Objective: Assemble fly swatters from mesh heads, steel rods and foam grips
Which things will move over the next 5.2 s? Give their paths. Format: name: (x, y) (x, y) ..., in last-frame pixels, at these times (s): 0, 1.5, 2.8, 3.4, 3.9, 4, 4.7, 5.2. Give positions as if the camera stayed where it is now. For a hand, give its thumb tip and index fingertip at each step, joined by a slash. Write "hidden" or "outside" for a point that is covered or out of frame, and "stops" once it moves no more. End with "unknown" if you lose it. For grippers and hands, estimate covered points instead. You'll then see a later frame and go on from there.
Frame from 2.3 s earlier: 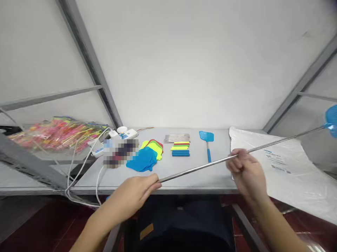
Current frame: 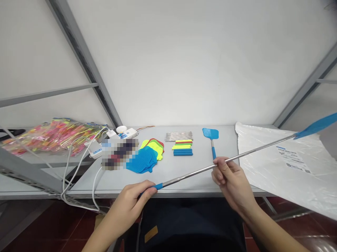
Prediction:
blue fly swatter: (240, 155) (202, 163) (222, 161) (228, 136) (219, 140) stops
left hand: (153, 189)/(154, 198) (148, 182)/(149, 180) (201, 174)/(197, 178) (208, 167)/(212, 166) (213, 172)/(215, 165) (216, 170)/(216, 160) (220, 162)/(219, 157) (220, 161)/(218, 156)
right hand: (217, 161)/(212, 163) (225, 154)/(218, 154) (222, 158)/(217, 156) (225, 143)/(222, 151) (216, 146)/(218, 143) (217, 146)/(219, 144) (219, 150)/(216, 151) (219, 149)/(216, 150)

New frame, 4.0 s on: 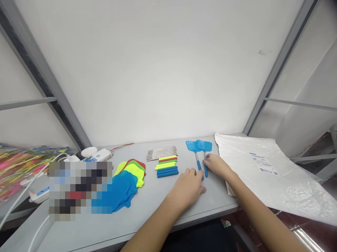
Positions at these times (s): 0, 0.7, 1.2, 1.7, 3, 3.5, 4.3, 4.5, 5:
telescopic steel rod: hidden hidden hidden hidden (160, 151) (161, 150) (176, 147) (174, 149) (171, 151)
blue foam grip: hidden hidden hidden hidden (166, 177) (167, 178) (168, 190) (169, 187) (171, 186)
left hand: (205, 189)/(204, 177) (208, 178)/(206, 172) (208, 177)/(205, 171) (207, 178)/(205, 171) (142, 180)/(139, 169) (162, 184)/(161, 182) (175, 184)/(166, 186) (176, 182)/(167, 186) (178, 181)/(170, 189)
right hand: (203, 160)/(204, 157) (205, 164)/(203, 165) (205, 163)/(202, 164) (206, 163)/(203, 165) (161, 151)/(162, 151) (162, 151)/(163, 151) (169, 140)/(175, 155) (166, 144)/(173, 160) (162, 148)/(169, 162)

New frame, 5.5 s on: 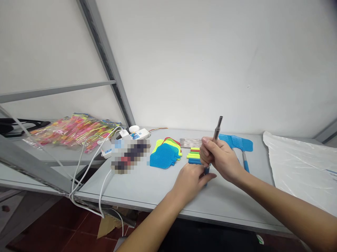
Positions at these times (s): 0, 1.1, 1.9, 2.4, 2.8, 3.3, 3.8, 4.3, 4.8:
telescopic steel rod: (214, 142) (224, 152) (205, 158) (141, 156) (143, 160) (171, 167) (209, 172) (229, 173) (233, 190)
blue foam grip: (206, 175) (208, 173) (192, 182) (142, 193) (147, 192) hidden hidden hidden (207, 235)
blue mesh swatter head: (163, 157) (163, 157) (163, 157) (163, 157) (161, 157) (197, 138) (237, 146) (261, 148) (261, 157)
left hand: (214, 175)/(204, 181) (215, 171)/(211, 184) (200, 179)/(198, 198) (144, 170)/(152, 177) (148, 168)/(153, 175) (167, 176)/(174, 188) (202, 181)/(206, 196) (224, 177)/(222, 195) (243, 193)/(237, 208)
right hand: (203, 138)/(210, 156) (229, 116)/(229, 139) (213, 125)/(210, 151) (161, 145)/(158, 145) (161, 161)/(167, 151) (199, 135)/(205, 147) (237, 149)/(233, 158) (258, 152)/(256, 165) (260, 163)/(255, 170)

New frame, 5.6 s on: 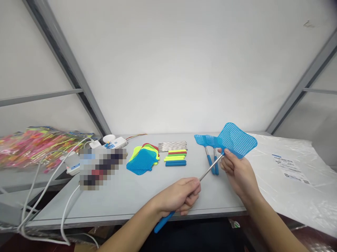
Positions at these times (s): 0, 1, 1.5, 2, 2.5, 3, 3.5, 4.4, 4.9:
telescopic steel rod: (206, 172) (215, 162) (233, 161) (245, 158) (248, 158) (242, 163) (241, 160) (241, 164) (235, 167)
blue foam grip: (164, 220) hidden hidden hidden hidden hidden (138, 180) (145, 183) (146, 185)
blue mesh swatter head: (236, 141) (280, 134) (329, 131) (321, 120) hidden hidden hidden hidden hidden
left hand: (200, 179)/(195, 194) (179, 182)/(169, 196) (168, 181)/(158, 195) (177, 183)/(170, 196) (178, 183)/(172, 197) (163, 183)/(158, 197) (145, 180)/(147, 182) (150, 186)/(151, 190) unknown
right hand: (224, 150)/(222, 157) (229, 155)/(220, 155) (244, 150)/(235, 157) (215, 162)/(208, 167) (214, 164)/(207, 167) (229, 160)/(221, 165) (235, 156)/(227, 159) (234, 162)/(227, 165) (258, 157)/(252, 164)

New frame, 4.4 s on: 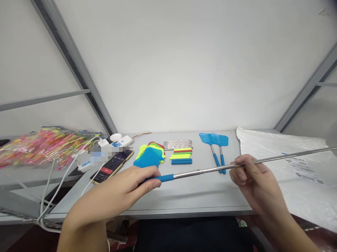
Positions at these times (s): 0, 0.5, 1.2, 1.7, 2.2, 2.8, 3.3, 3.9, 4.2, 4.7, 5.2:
telescopic steel rod: (253, 162) (246, 165) (253, 170) (245, 169) (209, 163) (202, 176) (190, 176) (193, 172) (195, 148) (208, 155) (206, 148)
blue foam grip: (154, 180) (156, 182) (159, 186) (153, 186) (128, 175) (168, 182) (157, 182) (170, 178) (184, 178) (204, 184) (210, 164)
blue mesh swatter head: hidden hidden hidden (328, 158) (306, 145) (257, 166) (249, 168) (243, 154) (205, 117) (212, 131) (200, 133)
right hand: (245, 160)/(237, 163) (271, 155)/(264, 162) (230, 171)/(226, 177) (261, 160)/(252, 164) (268, 147)/(260, 150) (217, 168)/(205, 168) (227, 165)/(218, 155) (237, 163)/(238, 172) (212, 172)/(212, 150) (207, 161)/(201, 160) (220, 164)/(222, 153)

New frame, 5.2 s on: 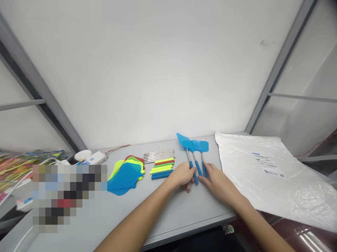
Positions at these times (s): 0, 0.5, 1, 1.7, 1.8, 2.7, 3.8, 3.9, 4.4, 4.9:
blue mesh swatter head: (183, 141) (183, 143) (180, 144) (179, 146) (179, 146) (180, 148) stops
telescopic steel rod: hidden hidden hidden hidden hidden (156, 148) (152, 129) (164, 129) (176, 175) (178, 175)
left hand: (199, 168)/(195, 178) (198, 170)/(194, 165) (197, 178)/(197, 175) (201, 181)/(201, 176) (202, 181)/(201, 174) (183, 177)/(181, 175) (130, 189)/(132, 191) (135, 185)/(137, 186) (158, 169)/(155, 170) (159, 178)/(157, 177)
right hand: (202, 172)/(203, 160) (199, 179)/(202, 164) (197, 180)/(200, 164) (200, 184)/(200, 167) (199, 184)/(200, 166) (199, 187)/(196, 165) (157, 136)/(158, 132) (166, 136)/(165, 132) (173, 176)/(169, 177) (172, 176)/(172, 178)

